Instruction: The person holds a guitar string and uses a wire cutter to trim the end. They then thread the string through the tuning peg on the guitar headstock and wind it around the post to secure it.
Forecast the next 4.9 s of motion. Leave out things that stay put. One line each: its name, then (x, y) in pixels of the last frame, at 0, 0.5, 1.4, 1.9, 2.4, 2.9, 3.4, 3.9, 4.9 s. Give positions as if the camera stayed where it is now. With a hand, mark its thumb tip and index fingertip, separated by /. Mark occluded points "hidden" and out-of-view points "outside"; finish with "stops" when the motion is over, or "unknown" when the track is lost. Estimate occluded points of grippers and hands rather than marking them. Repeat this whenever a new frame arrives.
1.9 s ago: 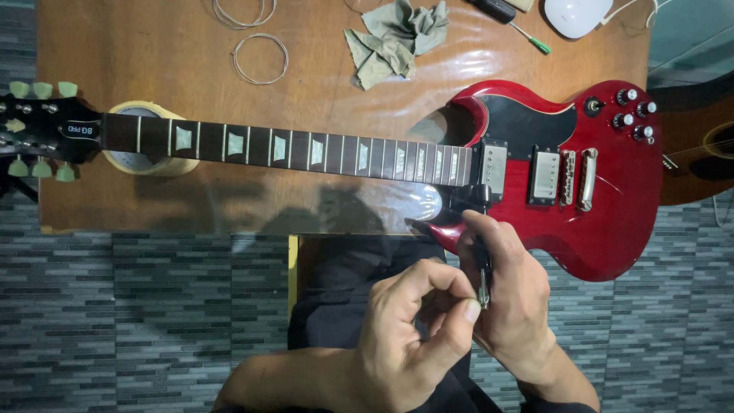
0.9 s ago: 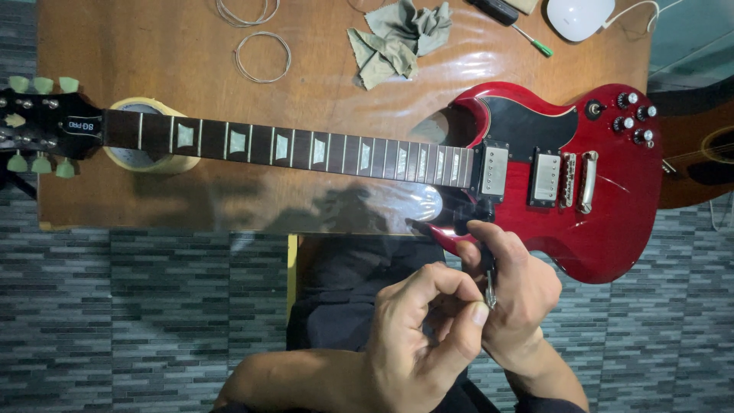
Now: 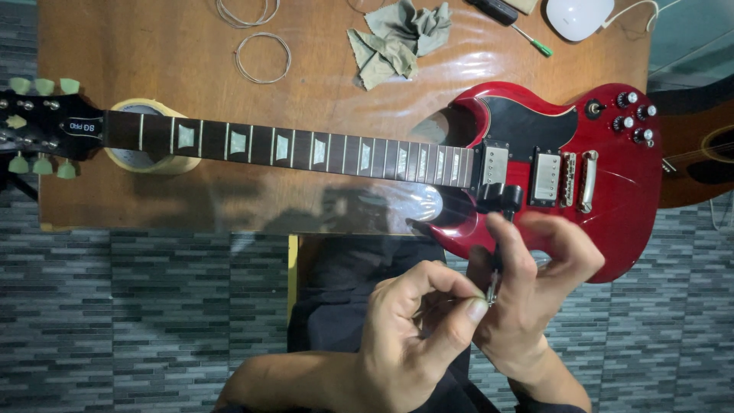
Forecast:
black wire cutter with string winder: (498, 250) (502, 282) (498, 303) (493, 309) (495, 312) (492, 307) (490, 305) (499, 287) (470, 281)
thin steel guitar string: (486, 301) (489, 321) (429, 275) (424, 276) (424, 276) (426, 272) (425, 268) (492, 333) (461, 320)
left hand: (480, 307)/(474, 304) (485, 323)/(477, 324) (476, 345)/(487, 337) (475, 340)/(488, 338) (469, 335)/(489, 340) (486, 342)/(485, 337) (484, 344)/(486, 332) (488, 342)/(481, 336) (454, 326)/(449, 320)
right hand: (484, 244)/(502, 209) (484, 269)/(488, 250) (477, 289)/(472, 266) (464, 306)/(461, 278) (467, 311)/(465, 288) (473, 287)/(471, 261) (468, 288)/(473, 270) (483, 269)/(497, 253) (459, 261)/(472, 246)

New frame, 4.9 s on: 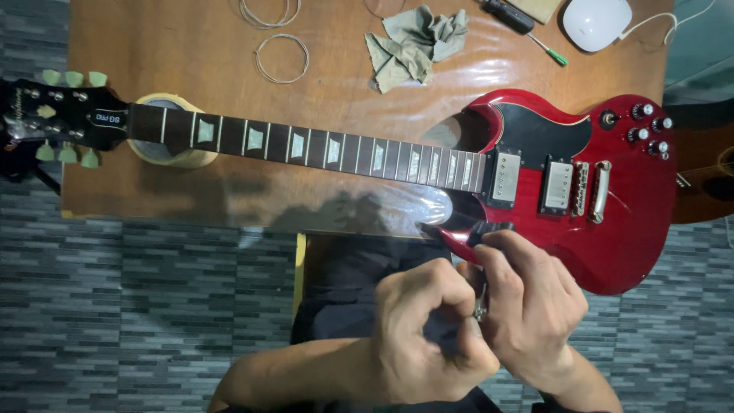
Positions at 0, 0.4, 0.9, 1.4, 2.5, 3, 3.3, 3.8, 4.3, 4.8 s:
black wire cutter with string winder: (483, 281) (476, 290) (495, 262) (494, 260) (475, 296) (472, 297) (508, 268) (508, 257) (522, 249) (513, 197)
thin steel guitar string: (474, 317) (435, 252) (481, 309) (473, 304) (440, 262) (454, 308) (465, 305) (475, 307) (476, 297) (448, 294)
left hand: (467, 323)/(462, 316) (484, 316)/(471, 306) (468, 310)/(468, 309) (462, 306)/(464, 306) (478, 320)/(468, 311) (457, 308)/(449, 301) (457, 309)/(453, 306) (461, 314)/(459, 316) (475, 300)/(466, 303) (452, 296)/(450, 296)
right hand: (472, 261)/(485, 247) (466, 288)/(464, 269) (484, 252)/(500, 231) (479, 242)/(499, 233) (469, 274)/(467, 271) (460, 297)/(447, 280) (497, 257)/(506, 237) (487, 262)/(502, 241) (496, 255)/(512, 239) (516, 180)/(492, 172)

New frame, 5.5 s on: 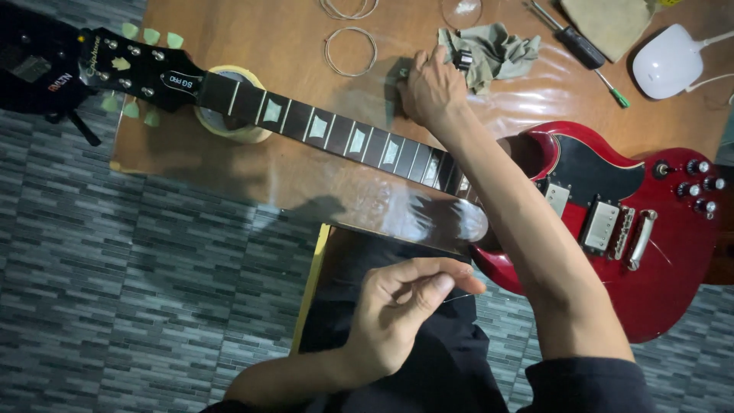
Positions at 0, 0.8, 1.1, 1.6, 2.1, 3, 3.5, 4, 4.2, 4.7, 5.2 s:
black wire cutter with string winder: (430, 69) (416, 77) stops
thin steel guitar string: (459, 297) (355, 247) (209, 208) (133, 57) (153, 50) (158, 52) (150, 53) (151, 55) (162, 52) (160, 48) (154, 52)
left hand: (447, 277)/(471, 275) (324, 212)/(334, 210) (139, 137)/(166, 141) (120, 53)/(120, 56) (144, 56)/(148, 62) (153, 65)/(149, 44) (146, 57)/(143, 45) (147, 60)/(148, 62) (149, 57)/(149, 63) (153, 49)/(142, 56) (139, 52)/(137, 55)
right hand: (395, 82)/(427, 60) (346, 262)/(353, 227) (214, 221)/(226, 210) (141, 59)/(145, 63) (166, 54)/(160, 51) (176, 52)/(173, 51) (151, 54)/(156, 27) (162, 66)/(160, 60) (188, 52)/(182, 58) (179, 49)/(181, 53) (184, 46)/(175, 51)

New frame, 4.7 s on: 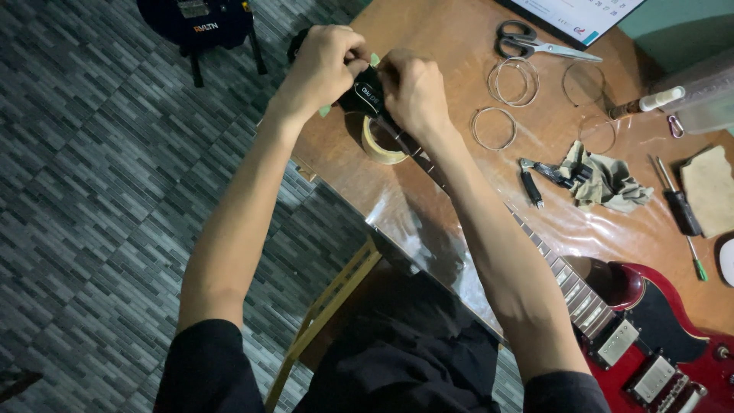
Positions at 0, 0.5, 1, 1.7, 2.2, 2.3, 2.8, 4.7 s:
thin steel guitar string: (374, 67) (363, 66) (364, 66) (368, 67) (376, 55) (376, 55) (377, 87) (376, 96)
left hand: (368, 65)/(360, 67) (354, 62)/(354, 63) (353, 68)/(358, 62) (361, 69)/(364, 59) (377, 55)/(378, 50) (370, 54)/(375, 53) (375, 93)/(374, 81) (369, 75)/(370, 72)
right hand: (385, 73)/(385, 77) (383, 70)/(375, 71) (374, 67)/(376, 67) (375, 66)/(379, 68) (376, 48)/(380, 66) (376, 55)/(383, 74) (377, 87)/(372, 101) outside

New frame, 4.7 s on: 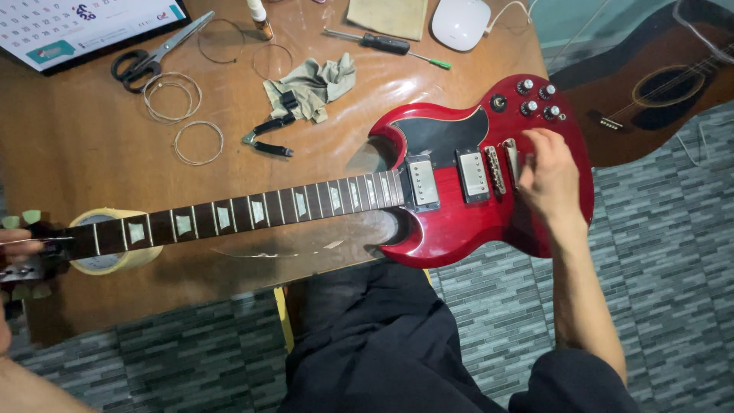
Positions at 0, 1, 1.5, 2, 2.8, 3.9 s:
thin steel guitar string: (52, 239) (394, 196) (498, 164) hidden hidden (433, 189)
left hand: outside/(28, 228) (361, 198)/(361, 198) (484, 165)/(490, 161) (672, 240)/(690, 171) (167, 173)/(167, 168) (285, 11)/(311, 21)

